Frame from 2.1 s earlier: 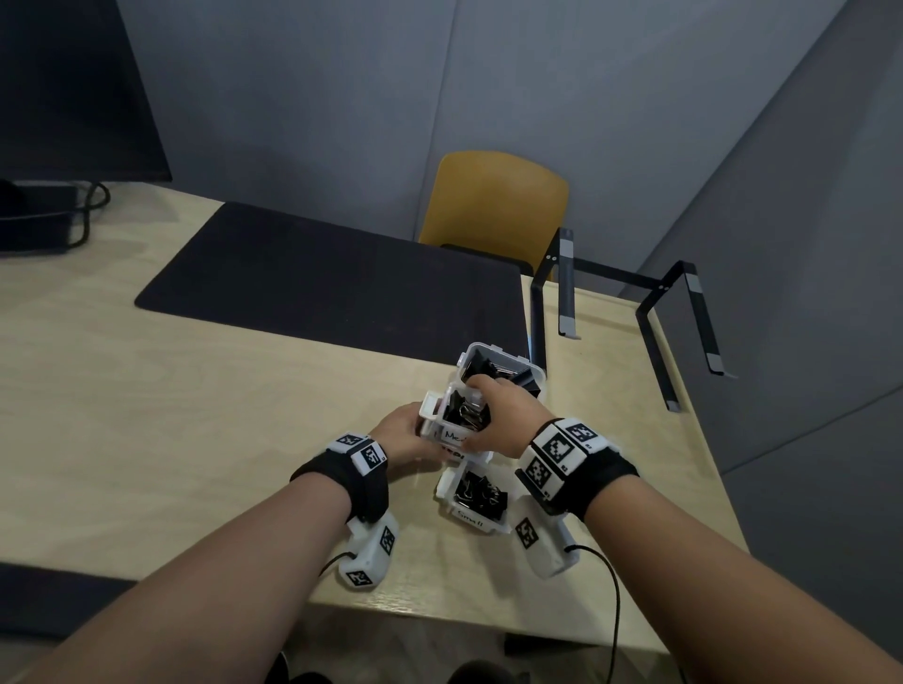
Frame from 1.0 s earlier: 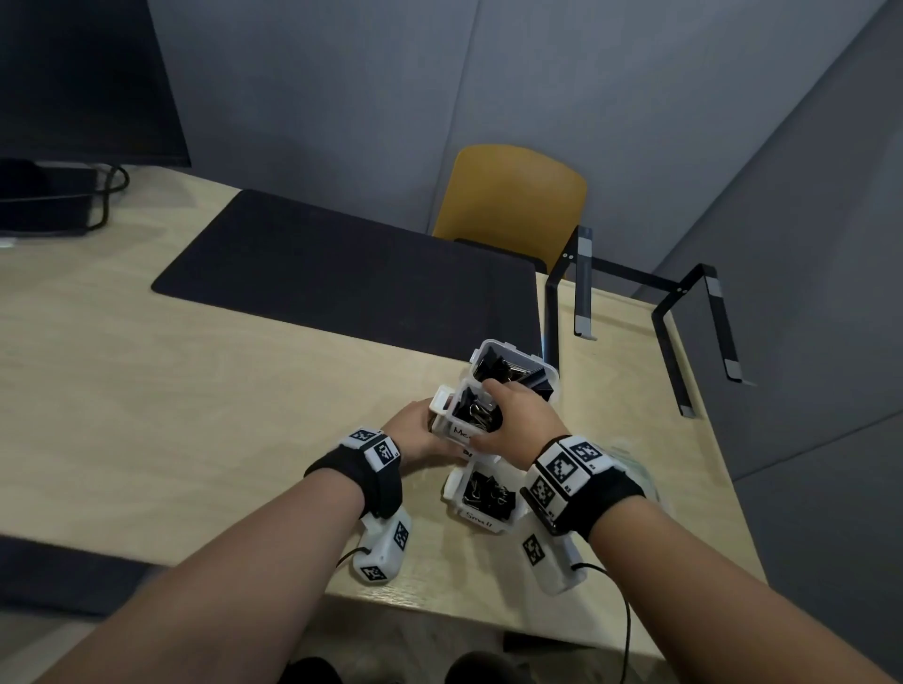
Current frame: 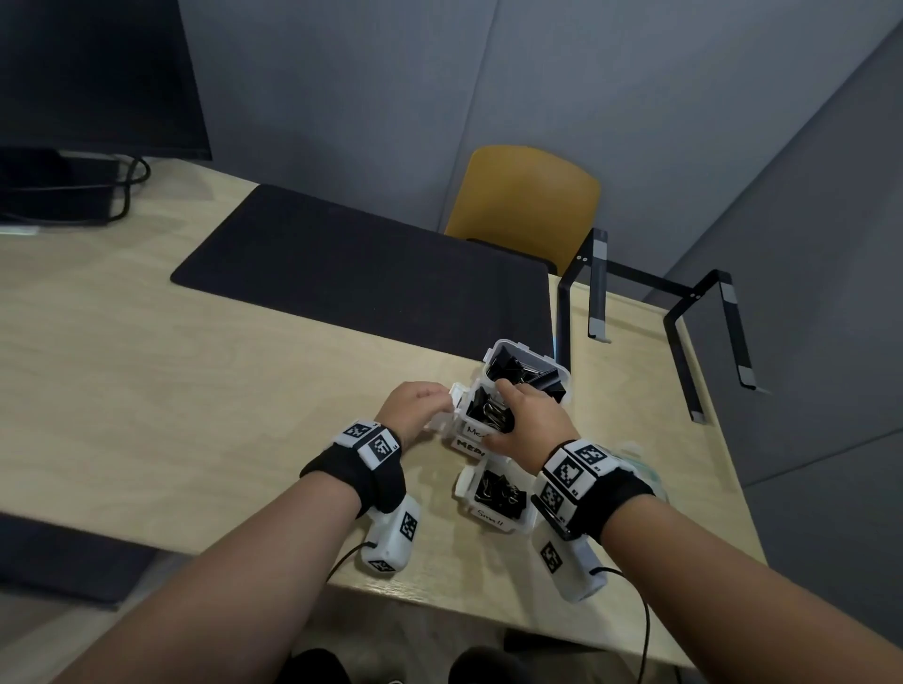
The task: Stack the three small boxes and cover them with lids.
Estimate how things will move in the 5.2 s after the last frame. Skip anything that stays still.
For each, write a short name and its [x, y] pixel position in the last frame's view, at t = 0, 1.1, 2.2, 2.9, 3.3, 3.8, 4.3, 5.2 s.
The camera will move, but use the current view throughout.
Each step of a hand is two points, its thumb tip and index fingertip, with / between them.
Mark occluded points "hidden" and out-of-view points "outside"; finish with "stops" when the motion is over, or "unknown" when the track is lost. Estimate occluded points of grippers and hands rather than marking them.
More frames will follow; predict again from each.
small clear box of binder clips labeled Medium: [483, 416] [504, 420] [506, 419] [490, 430] stops
small clear box of binder clips labeled Small: [498, 496] [498, 496] [498, 496] [492, 495] [525, 480] [503, 389] [501, 400] [502, 399]
left hand: [454, 409]/[451, 417] [521, 438]/[519, 386] [522, 439]/[518, 389] [519, 437]/[518, 386] [489, 441]/[491, 367] [479, 439]/[494, 390] [480, 437]/[492, 396] [477, 363]/[488, 353]
right hand: [483, 435]/[492, 392] [522, 428]/[516, 429] [518, 430]/[528, 421] [496, 525]/[506, 464] [533, 502]/[533, 439] [507, 413]/[514, 360] [504, 420]/[509, 364] [498, 416]/[508, 372]

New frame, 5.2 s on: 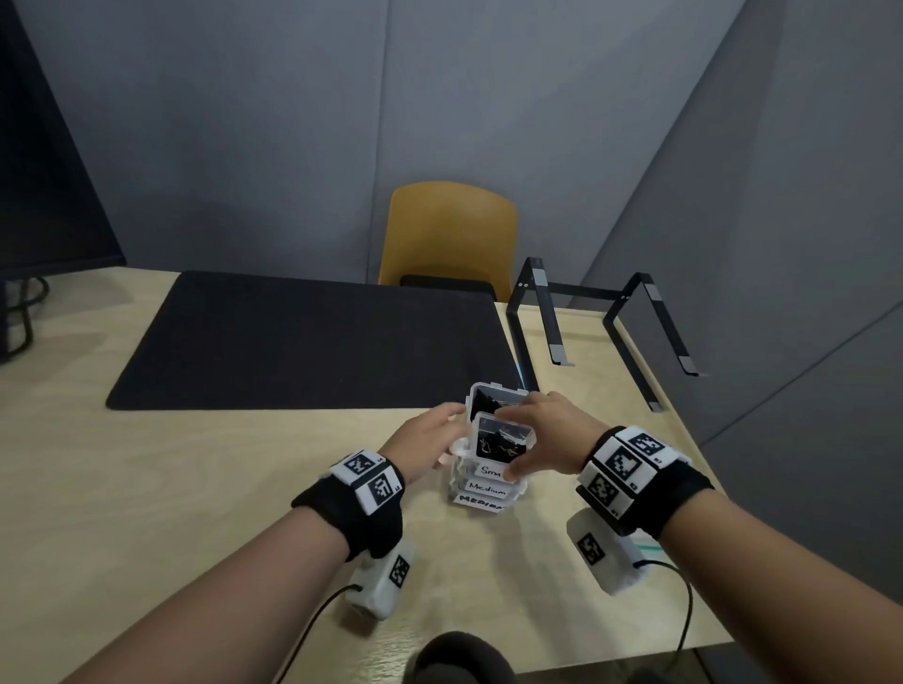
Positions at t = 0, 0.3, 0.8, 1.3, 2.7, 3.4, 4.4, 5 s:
small clear square lid: hidden hidden hidden hidden [626, 491] [589, 423] [510, 432] [501, 437]
left hand: [467, 422]/[472, 407] [506, 449]/[498, 400] [506, 458]/[504, 415] [503, 457]/[503, 416] [510, 460]/[507, 414] [513, 473]/[507, 408] [492, 480]/[499, 426] [494, 480]/[492, 423]
right hand: [502, 471]/[496, 422] [518, 429]/[520, 427] [520, 434]/[519, 453] [518, 437]/[528, 447] [611, 506]/[622, 507] [599, 431]/[596, 439] [505, 405]/[510, 422] [488, 419]/[493, 421]

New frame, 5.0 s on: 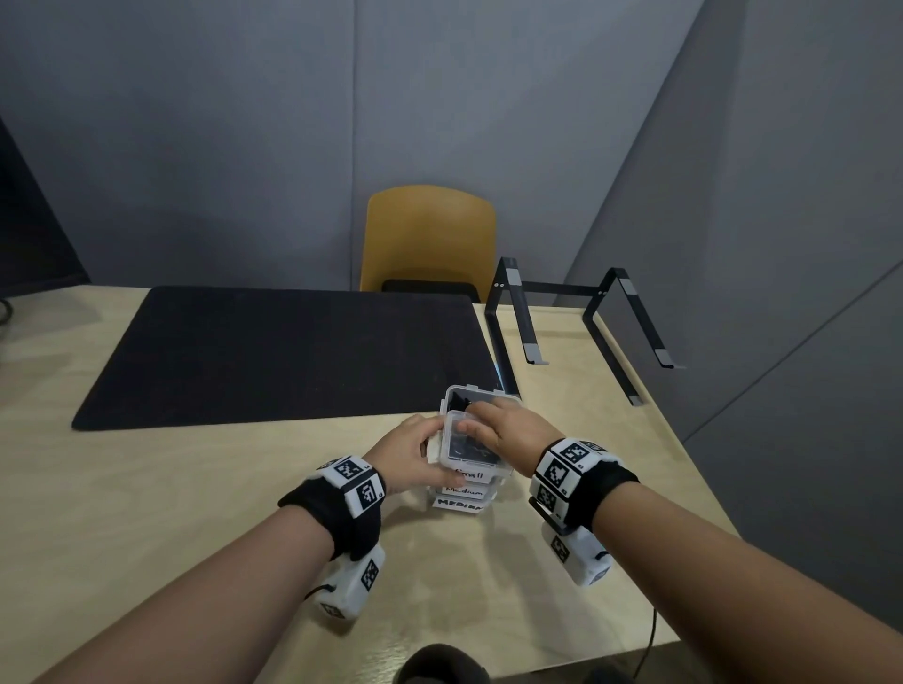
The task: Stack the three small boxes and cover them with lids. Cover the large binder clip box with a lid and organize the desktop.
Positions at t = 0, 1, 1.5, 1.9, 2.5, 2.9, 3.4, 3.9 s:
left hand: [467, 483]/[465, 426] [468, 438]/[471, 411] [468, 438]/[472, 412] [468, 439]/[469, 414] [468, 450]/[471, 431] [470, 436]/[472, 438] [441, 425]/[446, 423] [467, 414]/[472, 399]
right hand: [459, 422]/[466, 424] [460, 417]/[485, 438] [460, 416]/[493, 428] [468, 417]/[503, 412] [497, 426]/[505, 422] [560, 453]/[570, 454] [565, 500]/[581, 476] [546, 455]/[556, 444]

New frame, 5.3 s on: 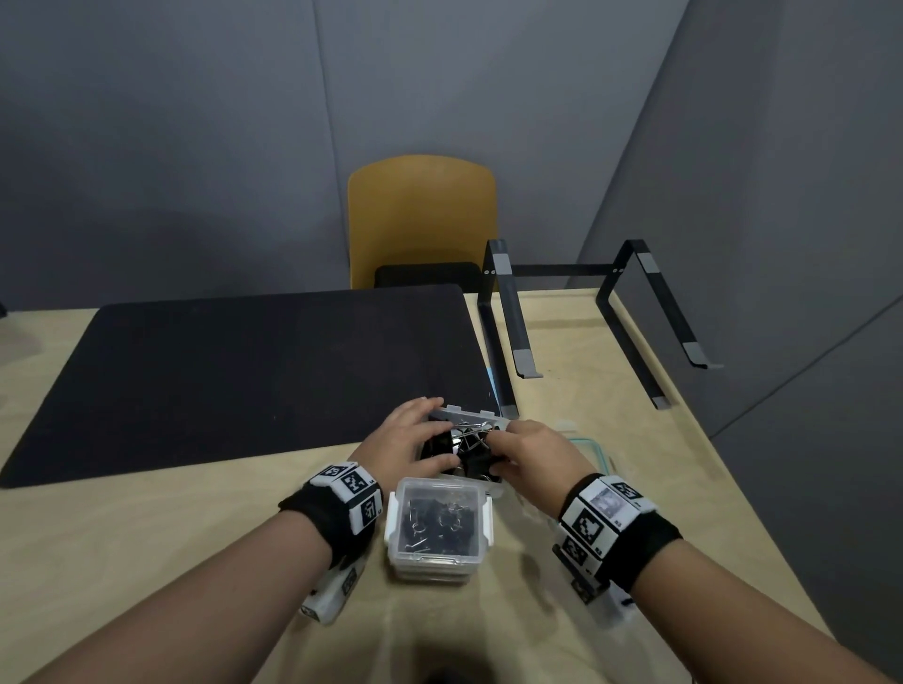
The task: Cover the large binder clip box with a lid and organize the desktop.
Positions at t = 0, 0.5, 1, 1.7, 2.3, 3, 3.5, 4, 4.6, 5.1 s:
large teal-rimmed lid with yellow sticker: [588, 457] [588, 457] [588, 457] [588, 457] [574, 474] [550, 416] [524, 448] [471, 423] [461, 443] [453, 441]
left hand: [462, 461]/[454, 422] [463, 459]/[471, 423] [461, 457]/[469, 423] [469, 467]/[486, 431] [473, 468]/[485, 439] [479, 472]/[497, 454] [479, 444]/[471, 373] [432, 404]/[431, 397] [436, 426]/[421, 423] [429, 412]/[429, 417]
right hand: [492, 461]/[492, 450] [493, 469]/[490, 461] [492, 466]/[488, 454] [489, 468]/[492, 465] [535, 499]/[545, 463] [561, 417]/[563, 409] [522, 408]/[518, 403] [494, 395]/[499, 355] [495, 423]/[485, 401] [479, 412]/[480, 412]

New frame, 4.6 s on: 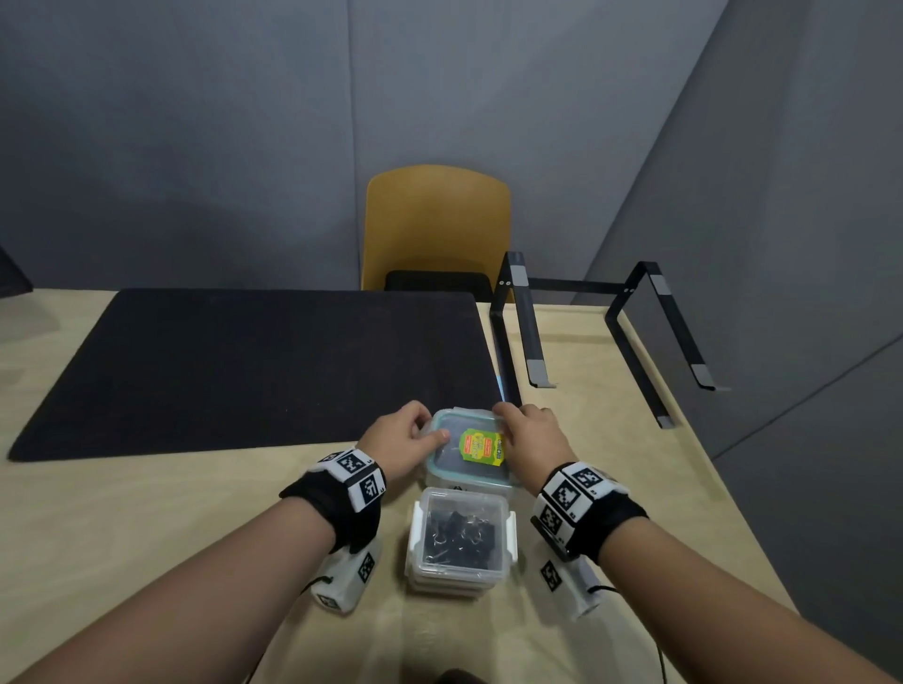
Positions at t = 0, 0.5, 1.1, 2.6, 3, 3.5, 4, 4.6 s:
left hand: [447, 429]/[431, 425] [441, 415]/[440, 420] [453, 404]/[445, 417] [466, 421]/[465, 406] [468, 422]/[421, 428] [463, 418]/[432, 459] [463, 414]/[467, 382] [490, 473]/[487, 403]
right hand: [505, 430]/[495, 408] [490, 418]/[490, 419] [503, 417]/[494, 420] [489, 417]/[497, 397] [489, 416]/[504, 401] [493, 420]/[526, 432] [501, 426]/[539, 437] [508, 431]/[512, 469]

